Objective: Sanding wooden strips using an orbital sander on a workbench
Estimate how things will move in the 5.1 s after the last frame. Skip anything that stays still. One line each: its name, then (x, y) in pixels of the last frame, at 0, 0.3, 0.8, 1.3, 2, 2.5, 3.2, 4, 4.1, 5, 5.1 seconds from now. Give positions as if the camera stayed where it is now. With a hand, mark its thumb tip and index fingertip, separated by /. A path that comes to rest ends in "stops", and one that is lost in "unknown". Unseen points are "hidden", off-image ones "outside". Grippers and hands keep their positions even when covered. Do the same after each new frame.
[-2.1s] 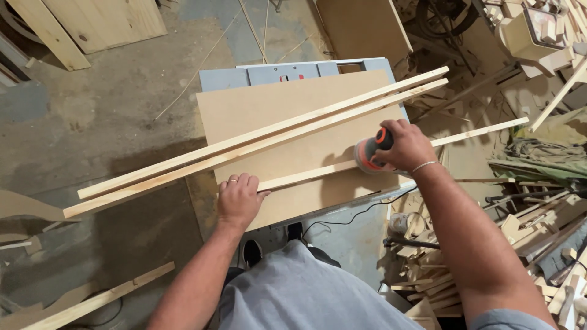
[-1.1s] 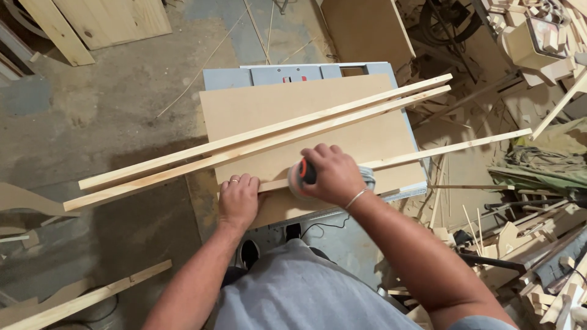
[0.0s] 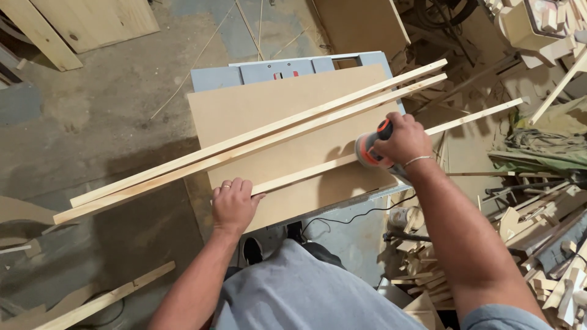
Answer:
orange and gray orbital sander: (374, 148) (388, 143) (382, 144) (397, 145) (315, 167) (293, 178) (257, 194) (214, 214) (215, 214) (237, 205) (231, 209)
long pale wooden strip: (371, 152) (368, 154) (371, 157) (371, 158) (375, 160) (366, 164) (360, 164) (352, 160) (352, 158) (346, 144) (345, 144)
left hand: (264, 197)/(247, 193) (264, 195)/(246, 191) (264, 196)/(247, 191) (266, 196)/(247, 192) (259, 196)/(246, 194) (232, 203)/(224, 196) (223, 211)/(216, 198) (212, 216)/(216, 202) (212, 216)/(216, 202) (217, 214)/(218, 199) (217, 215)/(219, 200)
right hand: (376, 144)/(388, 119) (389, 137)/(404, 114) (383, 137)/(395, 114) (398, 139)/(412, 118) (318, 175)/(315, 143) (298, 187)/(293, 157) (262, 204)/(253, 176) (213, 222)/(209, 195) (214, 223)/(210, 195) (240, 215)/(232, 183) (233, 221)/(226, 188)

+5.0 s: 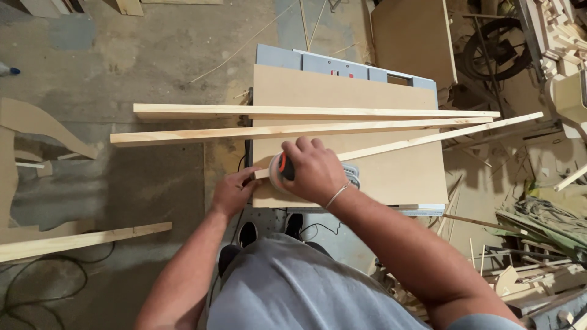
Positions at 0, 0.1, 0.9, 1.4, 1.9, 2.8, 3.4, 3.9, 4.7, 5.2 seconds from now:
orange and gray orbital sander: (283, 171) (278, 172) (298, 163) (337, 154) (325, 157) (412, 157) (363, 155) (396, 152) (453, 164) (406, 160)
long pale wooden strip: (399, 145) (399, 145) (392, 136) (390, 138) (392, 140) (391, 163) (390, 163) (383, 168) (387, 169) (381, 169)
left hand: (256, 176)/(261, 163) (257, 176)/(262, 164) (254, 182)/(257, 170) (254, 191)/(254, 177) (295, 174)/(284, 167) (285, 180)/(267, 174) (310, 170)/(305, 169) (307, 181)/(296, 173) stops
right hand: (283, 181)/(286, 149) (276, 184)/(280, 151) (302, 173)/(305, 142) (337, 160)/(348, 132) (325, 163)/(337, 134) (415, 153)/(431, 134) (362, 162)/(373, 136) (396, 155)/(410, 133) (458, 155)/(476, 143) (404, 162)/(421, 138)

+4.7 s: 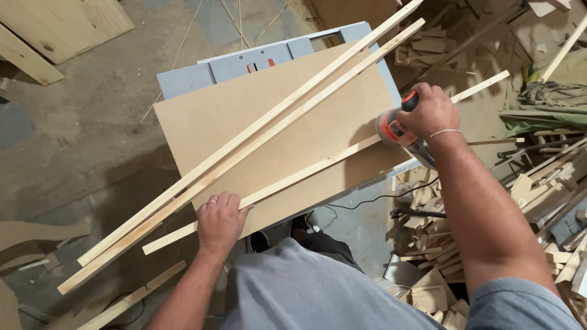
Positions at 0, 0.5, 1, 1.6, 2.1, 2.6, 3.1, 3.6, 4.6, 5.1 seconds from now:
orange and gray orbital sander: (399, 124) (336, 152) (267, 186) (330, 152) (396, 129) (407, 129) (337, 157) (358, 138) (476, 79) (480, 69)
long pale wooden strip: (328, 162) (322, 165) (323, 165) (311, 172) (309, 179) (309, 181) (298, 183) (306, 178) (327, 160) (334, 156)
left hand: (253, 208)/(235, 208) (252, 210)/(234, 209) (235, 206)/(228, 209) (223, 223)/(216, 222) (209, 231)/(208, 230) (253, 225)/(237, 218) (287, 199)/(274, 195) (287, 196)/(272, 197) (285, 189)/(268, 193) (287, 186)/(270, 188)
right hand: (399, 114)/(415, 92) (334, 156)/(344, 121) (263, 196)/(267, 163) (330, 156)/(336, 123) (401, 124)/(411, 95) (410, 121)/(422, 95) (332, 167)/(341, 132) (355, 139)/(364, 116) (485, 69)/(496, 49) (482, 57)/(499, 37)

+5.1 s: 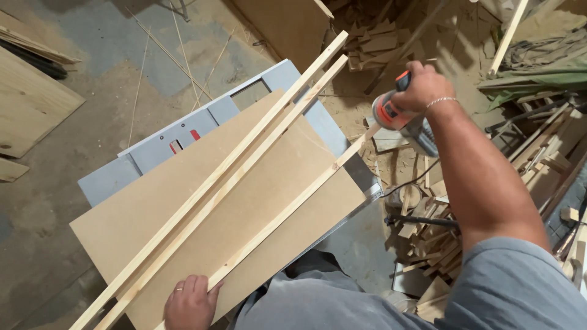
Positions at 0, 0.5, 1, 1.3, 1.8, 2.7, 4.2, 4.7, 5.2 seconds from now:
orange and gray orbital sander: (396, 107) (342, 151) (304, 180) (345, 141) (385, 97) (403, 88) (281, 217) (219, 296) (279, 246)
long pale wooden strip: (271, 227) (260, 229) (261, 228) (260, 229) (258, 229) (267, 223) (219, 275) (204, 289) (210, 288)
left hand: (222, 280)/(202, 289) (219, 277)/(200, 291) (218, 279)/(200, 289) (221, 278)/(201, 293) (219, 279)/(199, 292) (219, 278)/(200, 291) (216, 293)/(196, 300) (203, 299)/(194, 300) outside
right hand: (393, 97)/(408, 68) (337, 161)/(348, 128) (295, 186)/(294, 154) (342, 146)/(342, 104) (389, 89)/(392, 54) (409, 75)/(416, 43) (275, 224)/(268, 178) (218, 310)/(206, 264) (273, 251)/(271, 200)

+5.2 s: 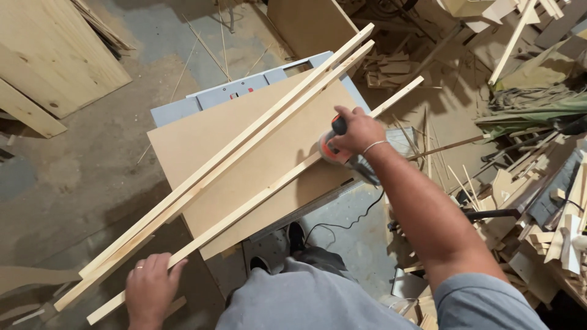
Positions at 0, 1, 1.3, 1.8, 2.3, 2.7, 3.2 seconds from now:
orange and gray orbital sander: (338, 143) (312, 150) (295, 155) (331, 137) (279, 179) (236, 202) (196, 228)
long pale wooden strip: (259, 199) (327, 143) (333, 137) (331, 136) (325, 136) (319, 140) (314, 141)
left hand: (187, 261)/(170, 263) (267, 198)/(254, 199) (265, 190)/(258, 191) (217, 235)/(208, 229) (216, 230)/(207, 225) (210, 232)/(203, 225) (205, 232)/(202, 227)
right hand: (335, 141)/(335, 108) (309, 153)/(306, 118) (294, 162)/(289, 127) (329, 140)/(328, 106) (280, 186)/(269, 152) (238, 213)/(221, 180) (197, 238)/(176, 207)

